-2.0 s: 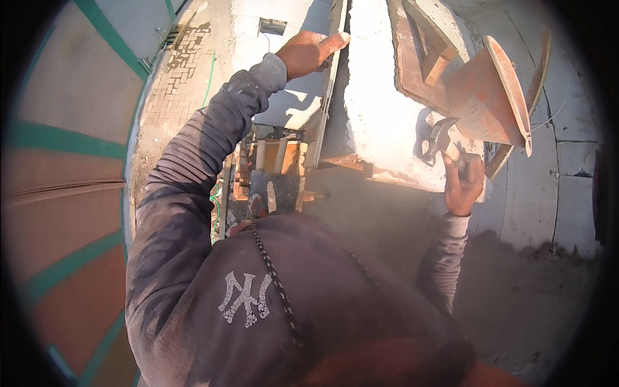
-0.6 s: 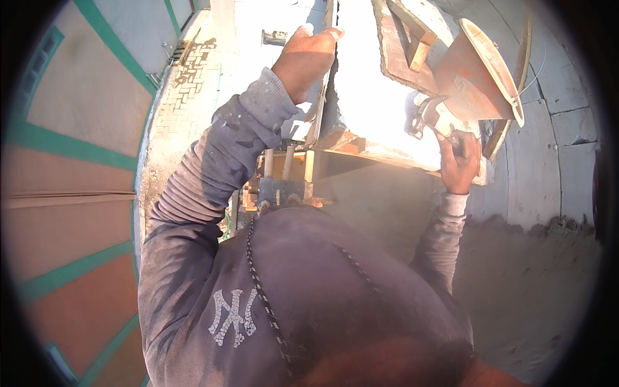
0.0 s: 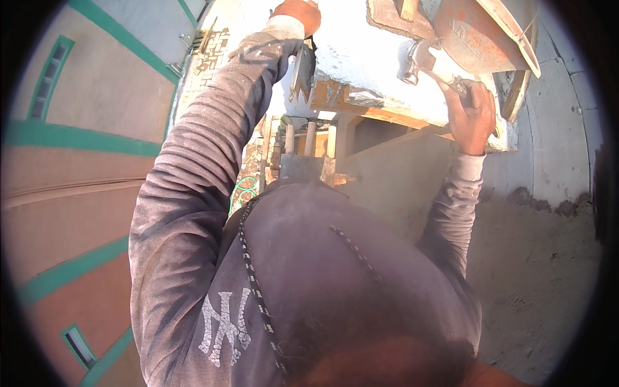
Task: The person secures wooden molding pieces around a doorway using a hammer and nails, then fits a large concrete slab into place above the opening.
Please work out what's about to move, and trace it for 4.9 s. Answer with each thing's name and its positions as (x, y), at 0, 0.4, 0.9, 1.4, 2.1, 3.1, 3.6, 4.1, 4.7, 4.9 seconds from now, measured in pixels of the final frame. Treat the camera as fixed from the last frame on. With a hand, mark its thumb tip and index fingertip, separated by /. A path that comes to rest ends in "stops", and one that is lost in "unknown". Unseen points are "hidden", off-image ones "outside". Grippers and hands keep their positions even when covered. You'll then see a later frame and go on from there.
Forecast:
claw hammer: (441, 74) (450, 83) (481, 168) (429, 206) (445, 161) (422, 180) (469, 176) (442, 192) (454, 196) (449, 192)
left hand: (308, 12)/(300, 17) (299, 0)/(289, 11) (301, 0)/(287, 9) (300, 8)/(293, 22) outside/(292, 16) (369, 103)/(373, 99) (376, 101)/(377, 100) (377, 102)/(375, 91) (374, 105)/(375, 99) (371, 104)/(374, 101)
right hand: (446, 88)/(463, 86) (453, 91)/(470, 89) (471, 177)/(473, 176) (433, 195)/(428, 198) (445, 150)/(447, 155) (421, 172)/(422, 175) (468, 164)/(469, 167) (444, 183)/(442, 184) (450, 194)/(452, 197) (446, 192)/(444, 194)

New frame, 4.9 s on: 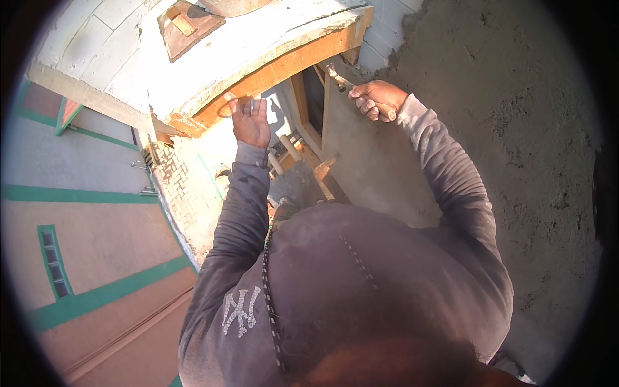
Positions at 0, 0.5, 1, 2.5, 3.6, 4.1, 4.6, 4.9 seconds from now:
claw hammer: (356, 91) (356, 90) (352, 96) (366, 40) (351, 98) (360, 179) (345, 165) (356, 172)
orange-brown wooden plank: (271, 74) (275, 69) (273, 72) (276, 81) (266, 110) (276, 178) (252, 198) (245, 205)
left hand: (229, 100)/(240, 95) (231, 99)/(242, 96) (247, 68)/(252, 66) (251, 81)/(261, 85) (275, 98)/(275, 106) (288, 171)/(289, 177) (245, 197)/(251, 198) (237, 210)/(241, 214)
right hand: (353, 94)/(354, 97) (350, 100)/(346, 93) (349, 107)/(344, 96) (360, 55)/(368, 46) (345, 112)/(352, 102) (354, 196)/(359, 186) (344, 180)/(347, 172) (369, 201)/(374, 200)

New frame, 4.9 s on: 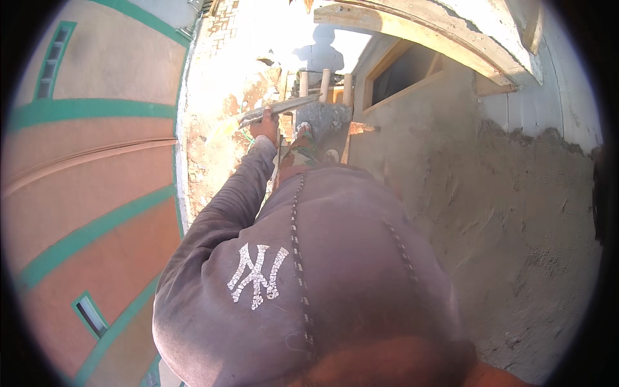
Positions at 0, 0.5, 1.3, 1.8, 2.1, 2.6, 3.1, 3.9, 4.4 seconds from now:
claw hammer: (394, 160) (394, 175) (392, 152) (381, 126) (376, 120) (391, 135) (412, 143) (511, 106) (514, 108)
orange-brown wooden plank: (279, 108) (301, 37) hidden hidden hidden hidden hidden hidden hidden
left hand: (268, 108)/(267, 113) (295, 37)/(290, 39) outside outside (307, 6)/(306, 7) (300, 10)/(306, 12) (298, 7)/(302, 11) (300, 6)/(296, 5) (300, 8)/(298, 6)
right hand: (380, 189)/(384, 191) (382, 184)/(385, 187) (393, 174)/(394, 177) (382, 147)/(381, 138) (378, 142)/(377, 136) (387, 153)/(386, 148) (403, 156)/(404, 149) (501, 112)/(506, 106) (508, 111)/(507, 108)

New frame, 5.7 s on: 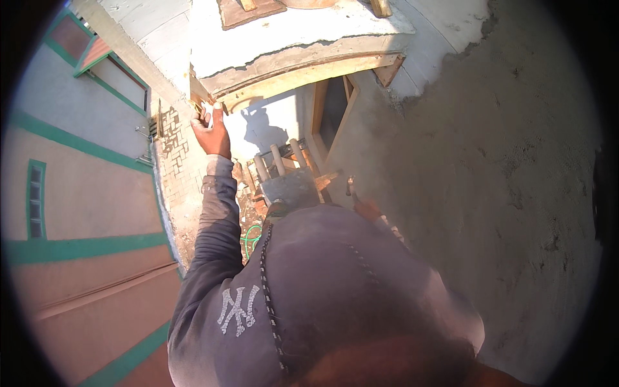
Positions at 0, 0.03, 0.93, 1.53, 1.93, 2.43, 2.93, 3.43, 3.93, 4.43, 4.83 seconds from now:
claw hammer: (354, 193) (353, 192) (330, 94) (315, 72) (344, 65) (333, 41) (323, 36) (309, 36) (290, 37) (271, 48) (250, 50)
left hand: (219, 106)/(203, 106) (220, 106)/(198, 105) (247, 63)/(248, 46) (245, 64)/(245, 48) (266, 78)/(262, 60) (271, 63)/(290, 53) (265, 62)/(281, 50) (243, 68)/(258, 56) (231, 74)/(244, 62) (222, 79)/(230, 71) (212, 82)/(219, 74)
right hand: (355, 202)/(354, 202) (354, 203)/(354, 203) (331, 106)/(326, 116) (314, 81)/(312, 97) (346, 82)/(347, 86) (344, 55)/(357, 53) (333, 49)/(350, 51) (319, 51)/(334, 49) (304, 53)/(319, 50) (287, 58)/(302, 53) (268, 60)/(282, 52)

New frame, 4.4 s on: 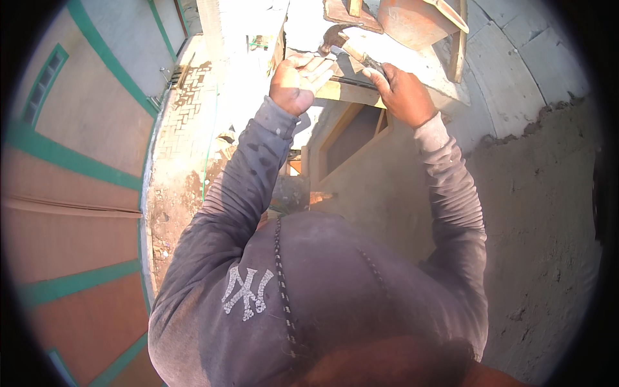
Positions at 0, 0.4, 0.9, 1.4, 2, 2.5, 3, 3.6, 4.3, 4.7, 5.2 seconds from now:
claw hammer: (363, 58) (345, 50) (338, 49) (388, 76) (419, 76) (400, 102) (443, 104) (451, 109) (470, 118) (469, 120) (460, 136)
left hand: (302, 60)/(312, 57) (290, 57)/(300, 54) (290, 57)/(304, 53) (301, 60)/(311, 55) (301, 69)/(305, 61) (349, 76)/(367, 49) (349, 106)/(374, 84) (378, 98)/(401, 81) (375, 96)/(398, 82) (373, 99)/(393, 87) (375, 104)/(393, 84)
right hand: (373, 75)/(384, 77) (357, 67)/(369, 67) (352, 65)/(363, 61) (397, 90)/(408, 91) (421, 91)/(424, 93) (405, 116)/(409, 120) (441, 117)/(442, 123) (450, 124)/(454, 136) (461, 130)/(463, 145) (463, 133)/(465, 144) (455, 145)/(457, 154)

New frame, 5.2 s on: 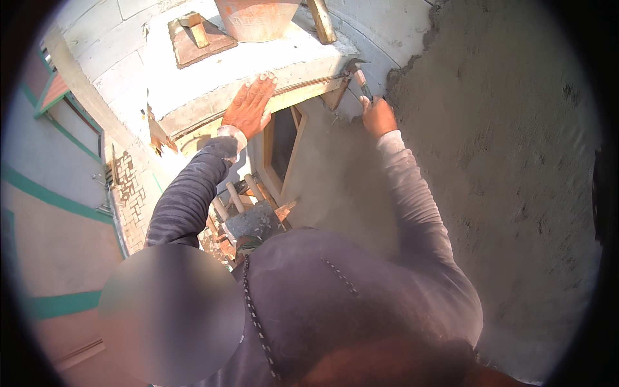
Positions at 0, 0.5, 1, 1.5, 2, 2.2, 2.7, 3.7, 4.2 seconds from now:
claw hammer: (365, 87) (367, 66) (371, 80) (305, 97) (217, 118) (209, 119) (215, 143) (191, 194) (198, 201)
left hand: (269, 111)/(273, 83) (266, 113)/(270, 85) (269, 111)/(269, 82) (246, 125)/(213, 105) (179, 163)/(151, 161) (164, 157)/(147, 156) (181, 153)/(179, 151) (192, 193)/(192, 191) (185, 212)/(170, 192)
right hand: (364, 99)/(372, 104) (364, 83)/(371, 90) (366, 94)/(373, 98) (296, 108)/(296, 119) (215, 133)/(221, 133) (209, 135)/(215, 131) (219, 158)/(232, 156) (206, 210)/(199, 209) (187, 217)/(184, 217)

